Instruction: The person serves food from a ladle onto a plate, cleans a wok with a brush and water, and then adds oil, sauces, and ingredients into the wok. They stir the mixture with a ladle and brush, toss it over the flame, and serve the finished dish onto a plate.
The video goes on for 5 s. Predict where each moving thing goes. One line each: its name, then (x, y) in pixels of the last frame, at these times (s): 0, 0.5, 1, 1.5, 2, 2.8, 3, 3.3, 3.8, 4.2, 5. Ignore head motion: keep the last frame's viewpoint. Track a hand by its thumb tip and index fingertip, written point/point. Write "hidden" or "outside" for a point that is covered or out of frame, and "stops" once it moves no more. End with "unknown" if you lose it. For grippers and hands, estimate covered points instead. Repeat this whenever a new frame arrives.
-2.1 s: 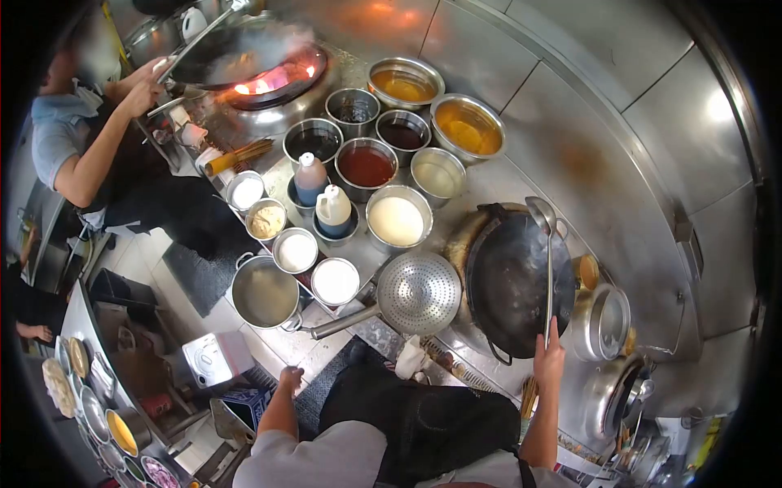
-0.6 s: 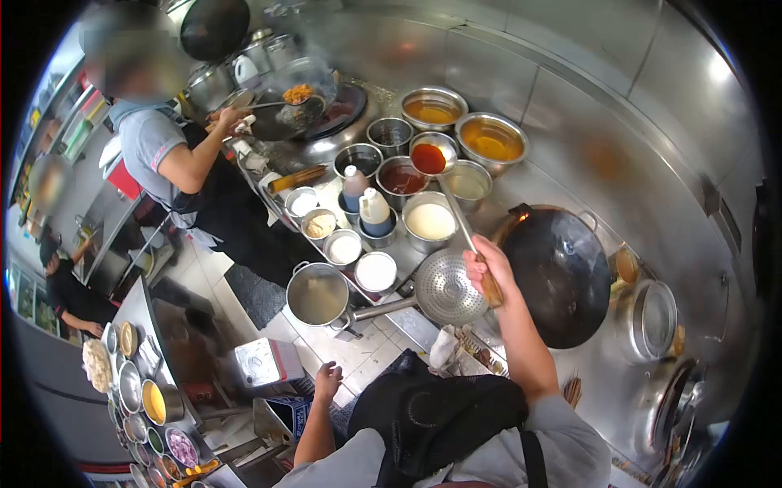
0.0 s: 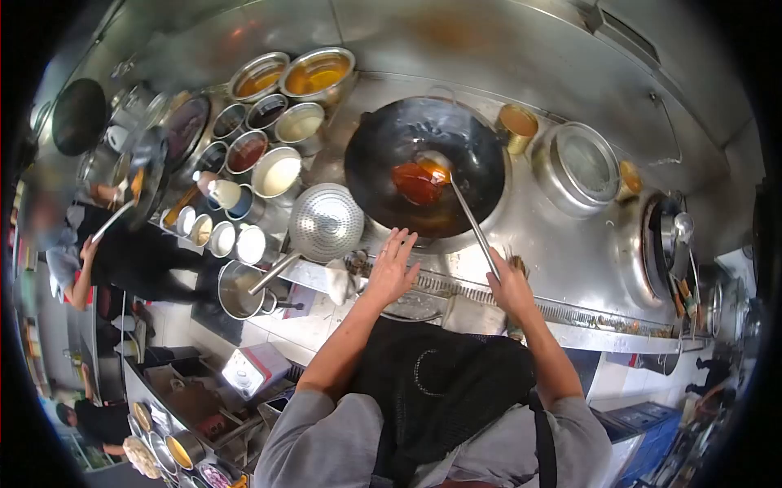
long steel ladle: (467, 211) (539, 150) (564, 140) (588, 131) (478, 128) (350, 189) (377, 185) (443, 191) (459, 224) (459, 227) (460, 232)
small steel bowl: hidden hidden hidden hidden hidden hidden hidden hidden outside outside (264, 455)
left hand: (415, 264)/(412, 234) (424, 266)/(420, 235) (348, 275)/(342, 260) (265, 166)/(262, 160) (287, 178)/(285, 171) (321, 140)/(316, 138) (279, 177)/(274, 167) (239, 282)/(234, 279) outside outside (280, 465)/(267, 460)
right hand: (489, 274)/(493, 246) (537, 192)/(543, 173) (574, 220)/(586, 209) (584, 155)/(590, 147) (475, 179)/(492, 164) (375, 220)/(375, 205) (408, 225)/(404, 210) (487, 219)/(480, 224) (480, 236)/(492, 254) (441, 273)/(452, 287) (473, 257)/(475, 235)

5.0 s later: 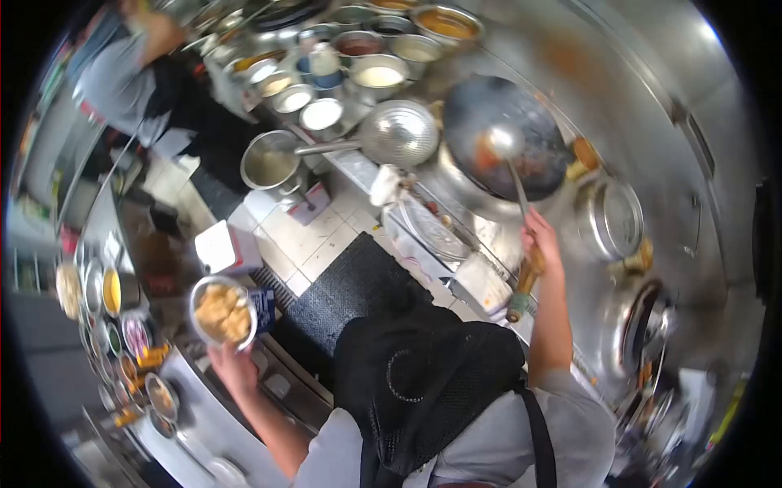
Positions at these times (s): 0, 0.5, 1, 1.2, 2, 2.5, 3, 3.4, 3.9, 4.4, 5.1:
long steel ladle: (519, 195) (535, 189) (564, 213) (564, 208) (532, 203) (546, 207) (559, 207) (522, 187) (522, 182) (533, 233) (535, 226)
black wok: (503, 138) (503, 138) (503, 138) (503, 138) (503, 138) (503, 138) (503, 138) (503, 138) (505, 141) (502, 163) (496, 172)
small steel bowl: (224, 314) (493, 134) (530, 98) (534, 102) (180, 413) hidden hidden hidden hidden hidden hidden
white cloth: (387, 184) (387, 184) (387, 184) (387, 184) (387, 184) (387, 184) (387, 184) (410, 177) (464, 182) (471, 208) (444, 244)
left hand: (229, 338)/(216, 327) (464, 143)/(459, 132) (502, 102)/(503, 91) (508, 109)/(514, 96) (196, 409)/(197, 406) (204, 455)/(206, 452) (381, 187)/(373, 175) (419, 172)/(408, 160) (479, 170)/(481, 175) (482, 191)/(481, 196) (458, 235)/(459, 232)
right hand: (523, 218)/(527, 207) (530, 220)/(538, 205) (573, 266)/(573, 237) (574, 269)/(574, 240) (555, 249)/(545, 223) (580, 258)/(569, 227) (581, 255)/(579, 229) (545, 236)/(546, 211) (531, 228)/(540, 212) (562, 287)/(560, 270) (550, 277)/(551, 255)

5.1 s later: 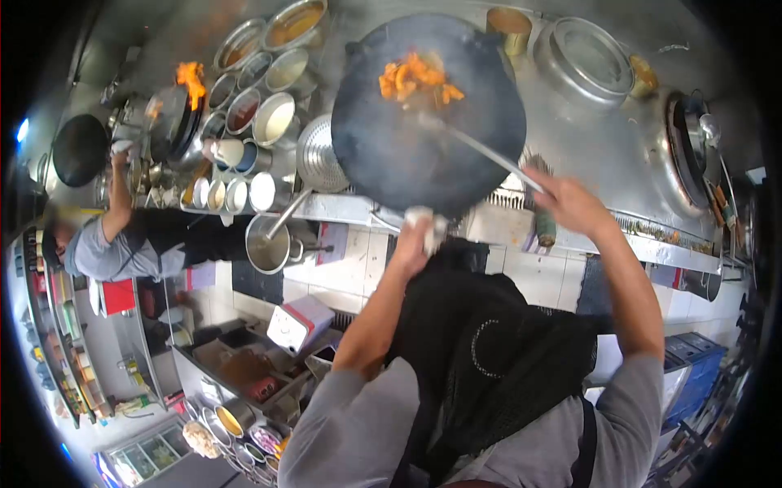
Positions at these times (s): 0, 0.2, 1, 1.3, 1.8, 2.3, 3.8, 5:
long steel ladle: (491, 155) (501, 181) (499, 154) (478, 116) (489, 106) (305, 25) (475, 128) (457, 118)
black wok: (428, 120) (428, 130) (431, 126) (430, 98) (420, 77) (421, 76) (417, 98) (411, 85)
white cloth: (426, 228) (417, 206) (421, 233) (431, 175) (424, 153) (429, 153) (416, 169) (412, 198)
left hand: (430, 213)/(433, 205) (419, 186)/(426, 185) (425, 209)/(427, 204) (429, 164)/(435, 165) (429, 140)/(431, 137) (430, 141)/(422, 146) (415, 155)/(419, 156) (419, 187)/(408, 173)
right hand: (543, 198)/(529, 171) (572, 217)/(553, 189) (560, 183)/(544, 155) (537, 152)/(521, 126) (534, 184)/(534, 153) (341, 42)/(335, 28) (530, 172)/(518, 142) (455, 167)/(470, 144)

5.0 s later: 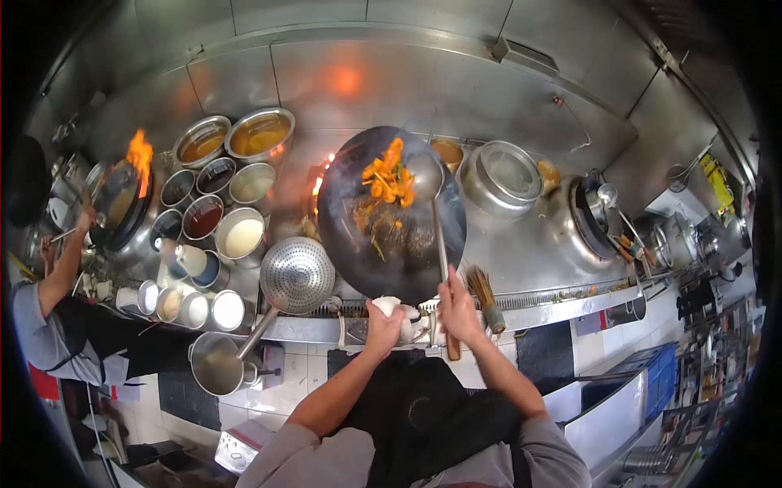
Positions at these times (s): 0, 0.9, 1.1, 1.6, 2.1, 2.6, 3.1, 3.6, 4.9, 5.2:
long steel ladle: (440, 244) (438, 273) (432, 257) (454, 275) (434, 231) (416, 257) outside outside outside (403, 280)
black wok: (391, 216) (368, 210) (371, 210) (387, 226) (374, 215) (378, 204) stops
white cloth: (393, 314) (346, 298) (340, 302) (377, 292) (362, 310) (364, 280) (391, 469) outside outside (356, 417)
left hand: (399, 304)/(385, 293) (352, 290)/(339, 277) (347, 296)/(327, 277) (379, 284)/(378, 281) (369, 300)/(349, 288) (358, 270)/(354, 276) (372, 468)/(372, 462) outside outside (356, 410)/(338, 406)
right hand: (442, 283)/(448, 264) (461, 280)/(451, 280) (460, 267)/(446, 267) (484, 294)/(471, 284) (487, 251)/(462, 244) (479, 266)/(454, 257) (386, 480)/(364, 482) outside outside (448, 319)/(434, 288)

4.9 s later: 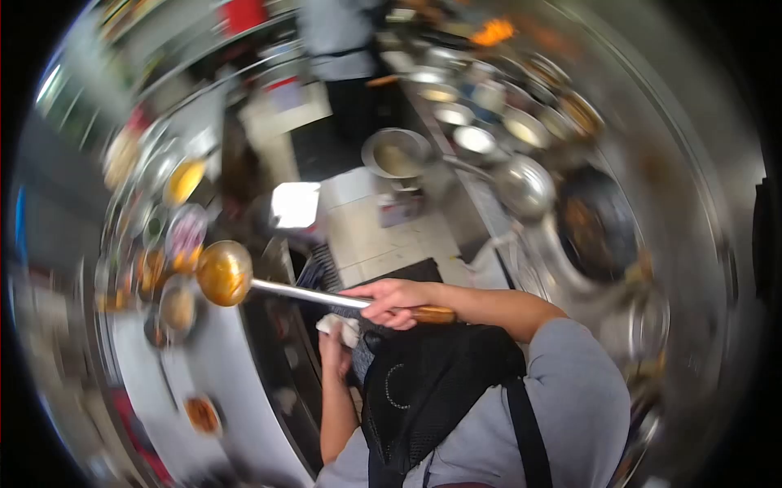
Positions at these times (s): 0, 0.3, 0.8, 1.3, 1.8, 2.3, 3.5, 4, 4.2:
long steel ladle: (312, 295) (593, 248) (649, 272) (648, 337) (660, 324) (646, 349) (657, 341) (649, 287) (615, 247)
white cloth: (338, 329) (462, 270) (509, 216) stops
left hand: (338, 321)/(334, 313) (458, 272)/(450, 257) (499, 225)/(493, 211) (539, 201)/(538, 178) (635, 270)/(632, 262) (584, 225)/(586, 219) (579, 262)/(574, 255) (611, 292)/(629, 272) (610, 294)/(629, 279)
right hand: (370, 317)/(343, 298) (584, 295)/(595, 275) (645, 282)/(645, 278) (640, 343)/(644, 343) (660, 348)/(655, 344) (638, 357)/(642, 355) (652, 347)/(650, 345) (653, 307)/(651, 303) (615, 275)/(609, 269)

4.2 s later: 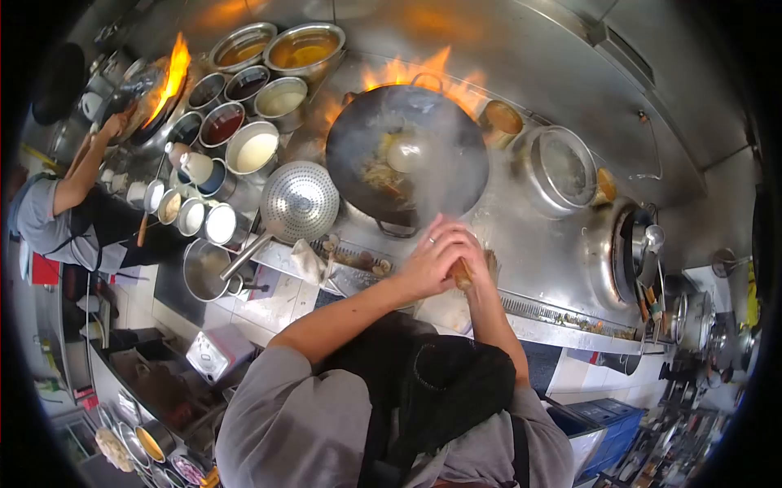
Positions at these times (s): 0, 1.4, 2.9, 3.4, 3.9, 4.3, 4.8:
long steel ladle: (430, 201) (318, 155) (383, 187) (483, 239) (471, 287) (468, 272) (468, 272)
white cloth: (308, 262) (308, 262) (308, 262) (308, 262) (308, 262) (308, 262) (293, 253)
bamboo wok brush: (490, 268) (412, 175) (615, 116) (608, 263) (442, 206) (428, 184) (436, 151)
left hand: (463, 274)/(473, 247) (272, 154)/(262, 146) (341, 247)/(343, 240) (396, 299)/(407, 285) (423, 330)/(421, 316) (307, 271)/(288, 257) (300, 250)/(301, 242)
right hand: (461, 227)/(449, 219) (423, 174)/(422, 160) (574, 126)/(593, 124) (634, 275)/(635, 260) (472, 230)/(467, 205) (440, 194)/(441, 171) (428, 169)/(438, 154)

